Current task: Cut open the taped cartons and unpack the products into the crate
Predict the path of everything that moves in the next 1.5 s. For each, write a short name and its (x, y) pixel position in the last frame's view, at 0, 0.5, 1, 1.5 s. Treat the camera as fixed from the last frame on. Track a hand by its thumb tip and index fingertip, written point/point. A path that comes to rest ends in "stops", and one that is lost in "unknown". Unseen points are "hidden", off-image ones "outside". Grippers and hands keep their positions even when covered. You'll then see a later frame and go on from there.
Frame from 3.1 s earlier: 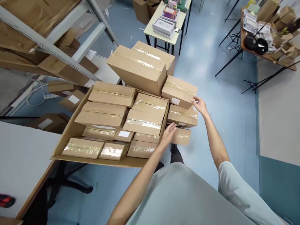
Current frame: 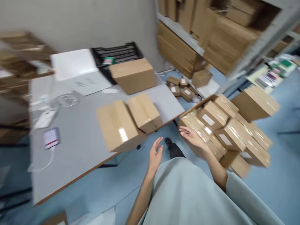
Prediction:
left hand: (163, 145)/(161, 138) (231, 194)/(223, 189) outside outside
right hand: (180, 133)/(178, 127) (252, 201)/(241, 188) outside outside

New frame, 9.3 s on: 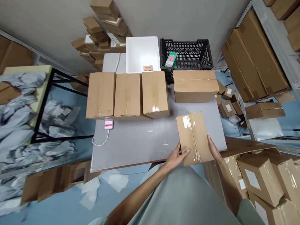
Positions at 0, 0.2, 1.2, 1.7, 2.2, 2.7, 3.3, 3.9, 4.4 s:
small taped carton: (195, 138) (197, 124) (169, 90) (148, 79) stops
long taped carton: (195, 85) (195, 85) (195, 85) (194, 84) (189, 93) (189, 98) (166, 138) (150, 142) (137, 146)
left hand: (190, 150)/(185, 138) (190, 140)/(183, 126) (155, 112)/(149, 100) (141, 99)/(131, 88) (193, 111)/(188, 109) (199, 112)/(195, 108) (147, 127)/(152, 123) (127, 147)/(125, 143) (123, 146)/(111, 141)

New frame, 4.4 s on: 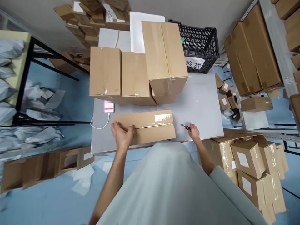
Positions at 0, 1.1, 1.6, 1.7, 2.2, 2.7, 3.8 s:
small taped carton: (165, 56) (188, 56) (192, 91) (189, 88) (186, 78) (185, 81) (185, 81)
long taped carton: (144, 127) (147, 127) (147, 127) (147, 127) (147, 127) (142, 129) (149, 131)
red and black utility knife: (187, 128) (196, 131) stops
left hand: (132, 125)/(119, 120) (180, 73)/(172, 61) (186, 97)/(181, 92) (185, 98)/(180, 93) (146, 124)/(144, 118) (122, 142)/(130, 139) (134, 143)/(135, 139)
right hand: (189, 130)/(189, 125) (205, 75)/(195, 75) (198, 97)/(193, 100) (195, 96)/(191, 98) (191, 94)/(188, 94) (171, 138)/(173, 132) (175, 139)/(176, 136)

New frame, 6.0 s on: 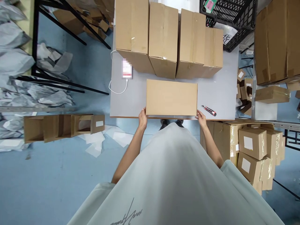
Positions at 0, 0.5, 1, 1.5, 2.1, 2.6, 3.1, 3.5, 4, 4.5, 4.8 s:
long taped carton: (172, 98) (171, 97) (169, 101) (170, 102) (188, 97) (177, 96) (177, 92) (162, 101) (165, 106) (176, 99) (174, 98)
left hand: (144, 106)/(150, 106) (139, 105)/(147, 107) (143, 97)/(147, 101) (134, 101)/(142, 102) (164, 98)/(171, 102) (156, 97)/(157, 95) (157, 91)/(158, 90) (139, 99)/(140, 93) (135, 99)/(135, 90) (150, 85)/(153, 85) (157, 100)/(150, 97)
right hand: (196, 110)/(194, 109) (195, 112)/(194, 109) (195, 103)/(194, 102) (182, 108)/(188, 98) (208, 106)/(209, 95) (198, 100)/(191, 95) (198, 96)/(191, 92) (197, 98)/(192, 101) (200, 98)/(192, 103) (198, 109)/(200, 111) (199, 110)/(197, 110)

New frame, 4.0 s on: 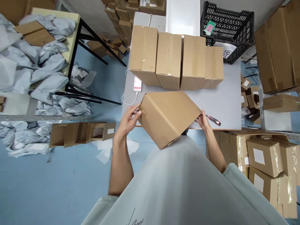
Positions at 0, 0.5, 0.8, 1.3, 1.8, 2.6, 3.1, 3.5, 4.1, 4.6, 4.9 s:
small taped carton: (214, 65) (214, 65) (214, 65) (214, 65) (214, 65) (214, 65) (214, 65) (214, 65) (217, 60) (241, 67) (247, 64)
tall taped carton: (194, 61) (194, 61) (194, 61) (194, 61) (194, 61) (194, 61) (194, 61) (194, 61) (197, 56) (219, 65) (225, 63)
long taped carton: (169, 117) (180, 109) (178, 108) (173, 109) (168, 105) (170, 112) (174, 112) (172, 110) stops
medium taped carton: (169, 59) (169, 59) (169, 59) (169, 59) (169, 59) (169, 59) (169, 59) (169, 59) (172, 54) (195, 61) (202, 60)
left hand: (142, 111)/(142, 103) (156, 98)/(159, 97) (162, 110)/(155, 108) (155, 111)/(154, 113) (144, 109)/(147, 112) (146, 111)/(147, 109) (150, 107)/(150, 105) (144, 78)/(142, 79) (164, 71)/(161, 74) (190, 76)/(183, 78) (198, 72)/(191, 75)
right hand: (202, 108)/(195, 112) (201, 119)/(203, 121) (202, 120)/(200, 119) (197, 118)/(195, 118) (189, 123)/(191, 115) (195, 120)/(194, 117) (198, 118)/(197, 122) (212, 90)/(213, 92) (216, 74)/(214, 75) (231, 86)/(230, 87) (239, 81)/(237, 84)

